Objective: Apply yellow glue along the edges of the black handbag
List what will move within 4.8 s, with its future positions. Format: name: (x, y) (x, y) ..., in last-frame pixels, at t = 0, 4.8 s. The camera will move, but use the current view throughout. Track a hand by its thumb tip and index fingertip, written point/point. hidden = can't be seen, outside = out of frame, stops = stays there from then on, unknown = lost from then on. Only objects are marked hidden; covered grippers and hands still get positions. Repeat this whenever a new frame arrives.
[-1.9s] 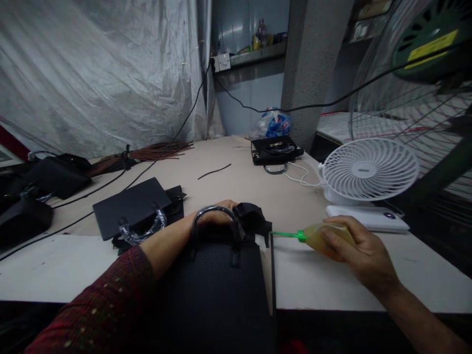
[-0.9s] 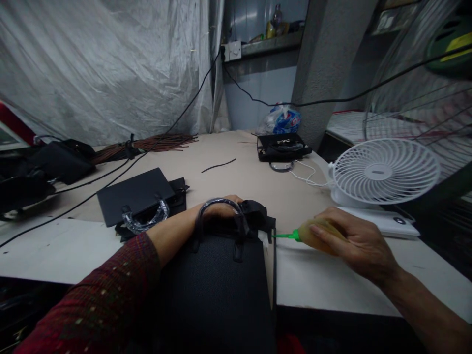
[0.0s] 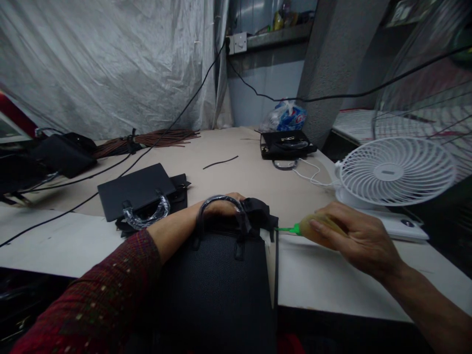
yellow glue bottle with green nozzle: (321, 230) (341, 310)
right hand: (312, 221)/(313, 226) (333, 305)/(333, 312)

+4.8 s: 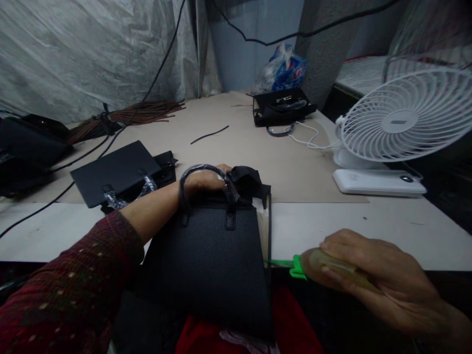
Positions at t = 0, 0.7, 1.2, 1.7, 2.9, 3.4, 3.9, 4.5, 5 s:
black handbag with plastic-wrapped handles: (209, 251) (209, 250) (209, 249) (209, 251) hidden hidden (216, 210) (225, 233) (227, 231)
yellow glue bottle with green nozzle: (330, 269) (332, 278) (335, 279) (333, 249) hidden hidden (469, 306) (390, 273) (350, 240)
right hand: (322, 265)/(322, 272) (326, 273)/(326, 283) (325, 269)/(329, 281) (326, 244)/(323, 241) unknown

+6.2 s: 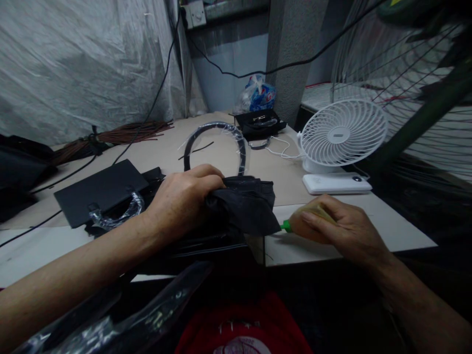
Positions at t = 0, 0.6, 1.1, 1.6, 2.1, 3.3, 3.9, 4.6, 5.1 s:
black handbag with plastic-wrapped handles: (210, 238) (210, 238) (210, 238) (211, 239) (212, 238) (214, 241) (215, 246) (215, 244) (213, 251)
yellow glue bottle with green nozzle: (310, 223) (307, 233) (307, 232) (311, 235) (304, 226) (316, 257) (316, 258) (314, 248) (318, 259)
left hand: (213, 195)/(222, 194) (216, 194)/(223, 194) (216, 195)/(224, 194) (216, 195)/(223, 194) (216, 196)/(224, 194) (219, 201)/(225, 201) (214, 210)/(225, 204) (216, 207)/(225, 204) (213, 210)/(224, 210)
right hand: (303, 214)/(309, 221) (301, 224)/(305, 232) (303, 225)/(303, 229) (304, 226)/(306, 229) (299, 221)/(301, 223) (306, 244)/(307, 250) (307, 244)/(307, 249) (306, 237)/(305, 238) (304, 246)/(311, 257)

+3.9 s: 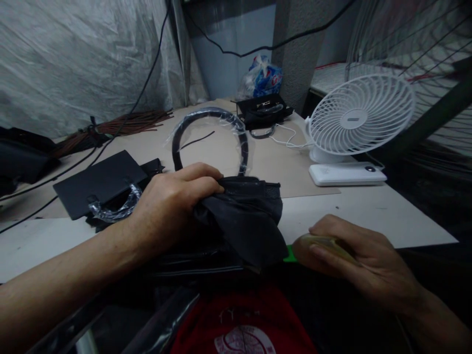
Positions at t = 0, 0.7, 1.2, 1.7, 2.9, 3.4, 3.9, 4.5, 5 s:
black handbag with plastic-wrapped handles: (209, 241) (208, 240) (204, 247) (202, 253) (187, 208) (212, 217) (227, 229) stops
yellow glue bottle with green nozzle: (319, 254) (318, 243) (322, 256) (322, 264) hidden hidden (333, 229) (333, 226) (333, 223)
left hand: (208, 202)/(220, 196) (210, 199)/(220, 196) (206, 203)/(218, 203) (204, 205)/(219, 206) (182, 163)/(189, 149) (216, 181)/(228, 168) (198, 243)/(211, 223) (208, 241)/(216, 222) (207, 243)/(214, 223)
right hand: (311, 239)/(310, 244) (310, 231)/(309, 232) (308, 241)/(315, 253) (314, 247)/(317, 259) unknown

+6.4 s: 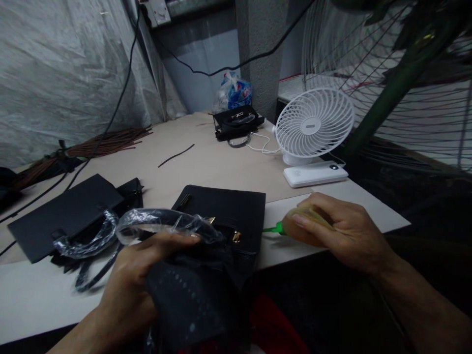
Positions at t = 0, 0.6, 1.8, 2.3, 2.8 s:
yellow glue bottle with green nozzle: (305, 226) (308, 225) (305, 249) (308, 259) (306, 262)
right hand: (294, 216)/(300, 224) (299, 215)/(301, 218) (294, 235)/(295, 241) (302, 247)/(300, 253) (302, 255)/(299, 257)

